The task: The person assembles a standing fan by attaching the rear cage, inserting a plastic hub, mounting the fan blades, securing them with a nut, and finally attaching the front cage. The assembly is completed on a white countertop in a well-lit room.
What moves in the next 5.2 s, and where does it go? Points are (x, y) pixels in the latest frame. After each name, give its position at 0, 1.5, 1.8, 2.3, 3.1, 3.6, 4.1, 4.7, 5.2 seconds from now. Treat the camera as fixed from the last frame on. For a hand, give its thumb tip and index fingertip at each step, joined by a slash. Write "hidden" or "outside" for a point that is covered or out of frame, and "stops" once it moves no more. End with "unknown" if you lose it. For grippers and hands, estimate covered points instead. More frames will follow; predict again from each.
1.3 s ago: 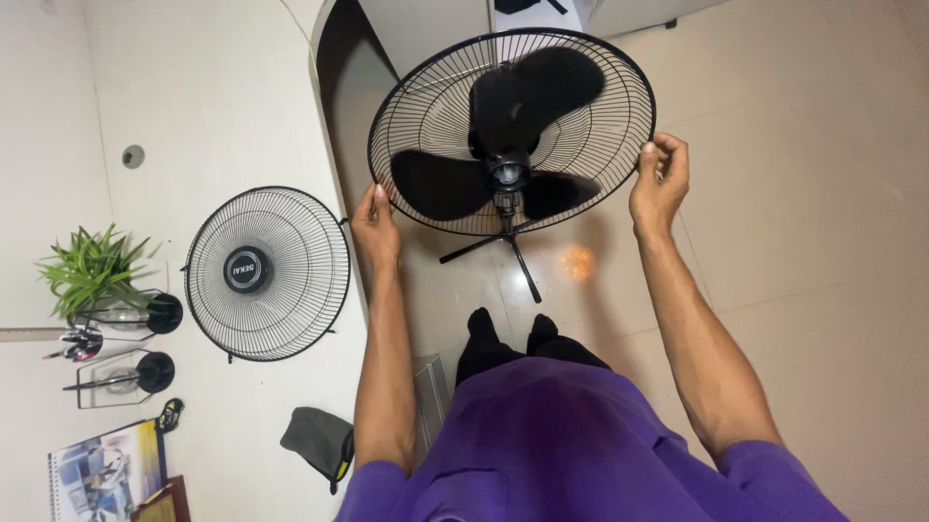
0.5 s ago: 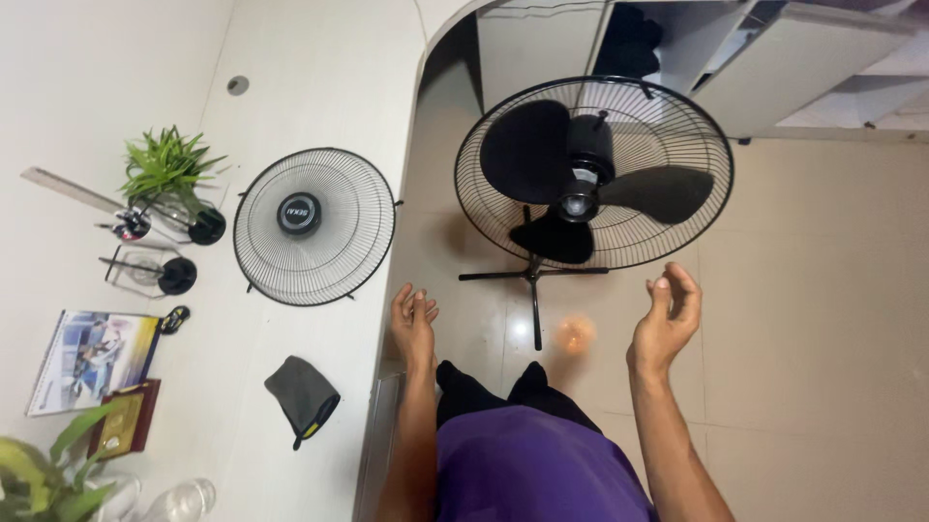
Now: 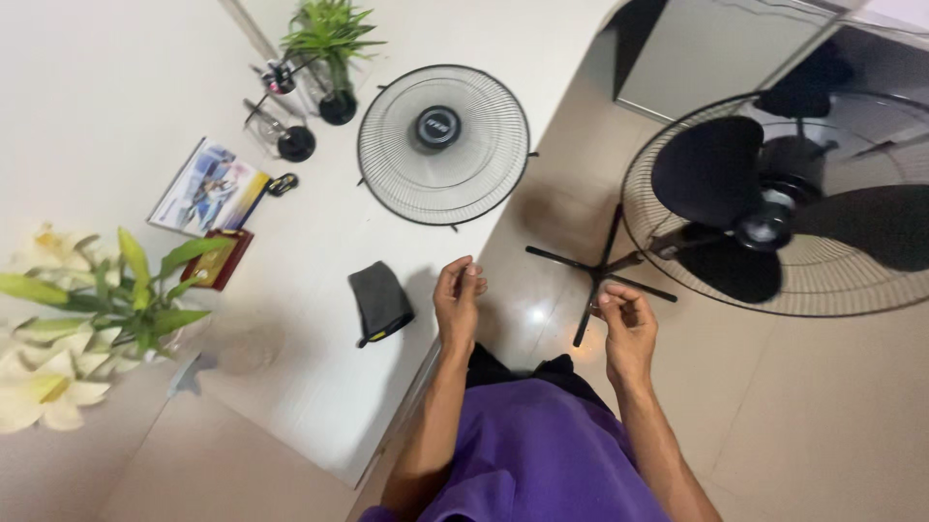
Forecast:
black wire front fan cage with logo: (443, 142) (420, 141) (417, 146) (422, 163) (420, 162) (457, 167) (484, 198) (572, 262) (522, 274)
left hand: (473, 267)/(473, 259) (358, 185)/(343, 206) (356, 181)/(343, 209) (342, 195)/(360, 204) (297, 213)/(315, 208) (261, 223)/(301, 200) (336, 243)/(362, 248) (463, 247)/(479, 241) (541, 337)/(476, 297)
right hand: (604, 295)/(606, 290) (476, 101)/(487, 106) (465, 111)/(498, 111) (492, 112)/(491, 126) (514, 153)/(506, 169) (544, 201)/(520, 201) (614, 245)/(610, 247) (647, 351)/(686, 352) (538, 387)/(547, 370)

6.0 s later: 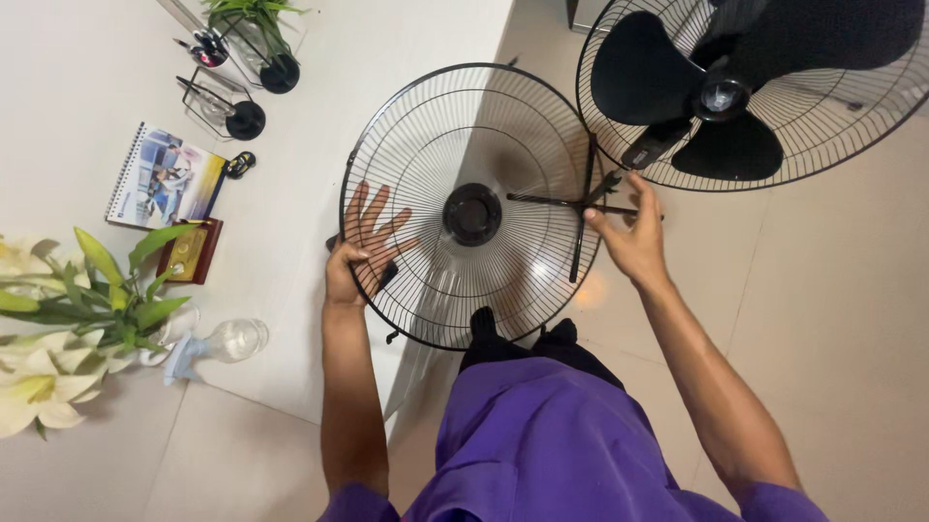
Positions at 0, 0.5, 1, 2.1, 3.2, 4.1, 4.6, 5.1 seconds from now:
black wire front fan cage with logo: (469, 207) (575, 219) (675, 231) (699, 270) (793, 434) (724, 297) (716, 198) (716, 112)
left hand: (367, 252)/(365, 184) (455, 175)/(474, 170) (505, 150)/(546, 135) (556, 297)/(592, 224) (713, 307)/(701, 231) (582, 191)/(569, 217) (561, 76)/(562, 113) outside
right hand: (589, 214)/(629, 175) (695, 256)/(694, 240) (747, 348)/(739, 331) (686, 323)/(704, 293) outside/(903, 515) outside (898, 284)/(882, 258) (877, 195)/(884, 180)

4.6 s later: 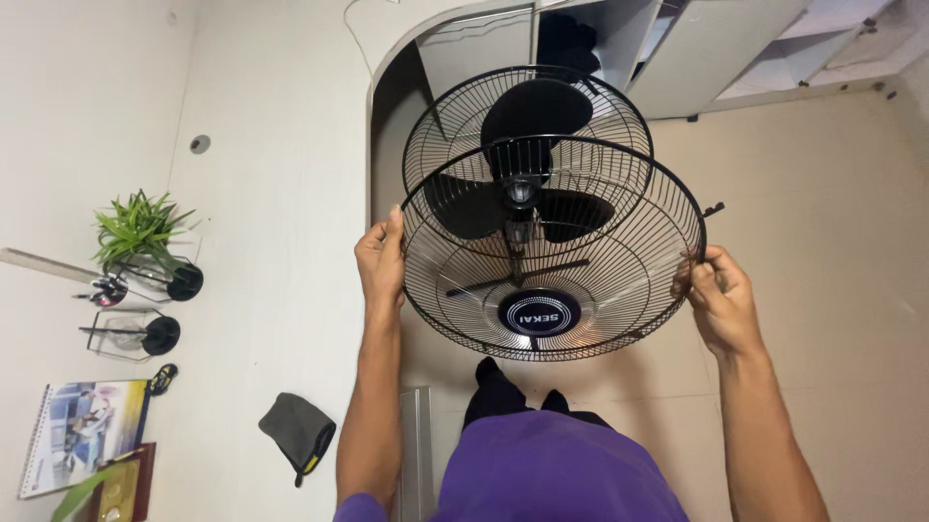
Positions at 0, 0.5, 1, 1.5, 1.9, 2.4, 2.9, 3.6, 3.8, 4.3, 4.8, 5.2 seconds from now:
black wire front fan cage with logo: (550, 257) (521, 196) (518, 192) (520, 173) (516, 165) (517, 163) (516, 162) (515, 158) (516, 157) (530, 157) stops
left hand: (394, 213)/(409, 238) (411, 150)/(395, 127) (417, 148)/(401, 129) (424, 149)/(398, 128) (423, 143)/(399, 124) (426, 149)/(399, 128) (428, 151)/(400, 132) (418, 142)/(398, 122) (420, 143)/(399, 125) (431, 149)/(410, 129) (430, 153)/(410, 133) (427, 127)/(412, 110)
right hand: (701, 269)/(687, 253) (660, 209)/(661, 197) (653, 200)/(655, 189) (645, 185)/(649, 172) (639, 177)/(644, 166) (635, 171)/(642, 159) (633, 168)/(642, 154) (629, 171)/(644, 156) (629, 169)/(643, 151) (631, 154)/(666, 129) (633, 155)/(663, 130) (656, 146)/(654, 134)

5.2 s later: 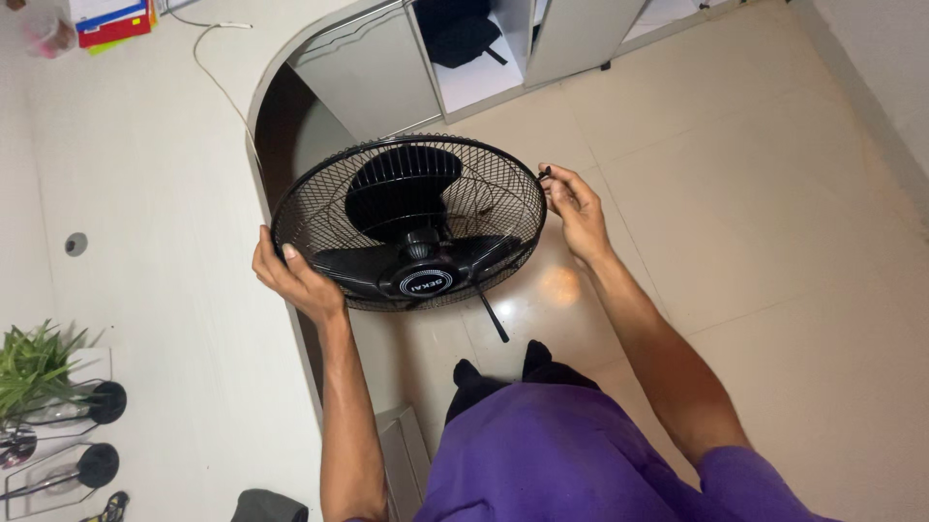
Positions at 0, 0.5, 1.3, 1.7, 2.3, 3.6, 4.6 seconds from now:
black wire front fan cage with logo: (414, 235) (420, 234) (416, 249) (421, 241) (450, 239) (470, 252) (476, 249)
black standing fan: (415, 223) (419, 220) (419, 235) (425, 228) (455, 210) (472, 221) (476, 217)
left hand: (286, 247)/(264, 227) (299, 255)/(269, 249) (561, 215)/(490, 227) (558, 206)/(491, 229) (563, 165)/(520, 223) (567, 198)/(533, 239) (581, 195)/(540, 237)
right hand: (548, 184)/(543, 168) (540, 178)/(533, 168) (527, 186)/(519, 180) (536, 176)/(519, 175) (556, 175)/(541, 183) (577, 190)/(555, 191) (577, 189)/(556, 191)

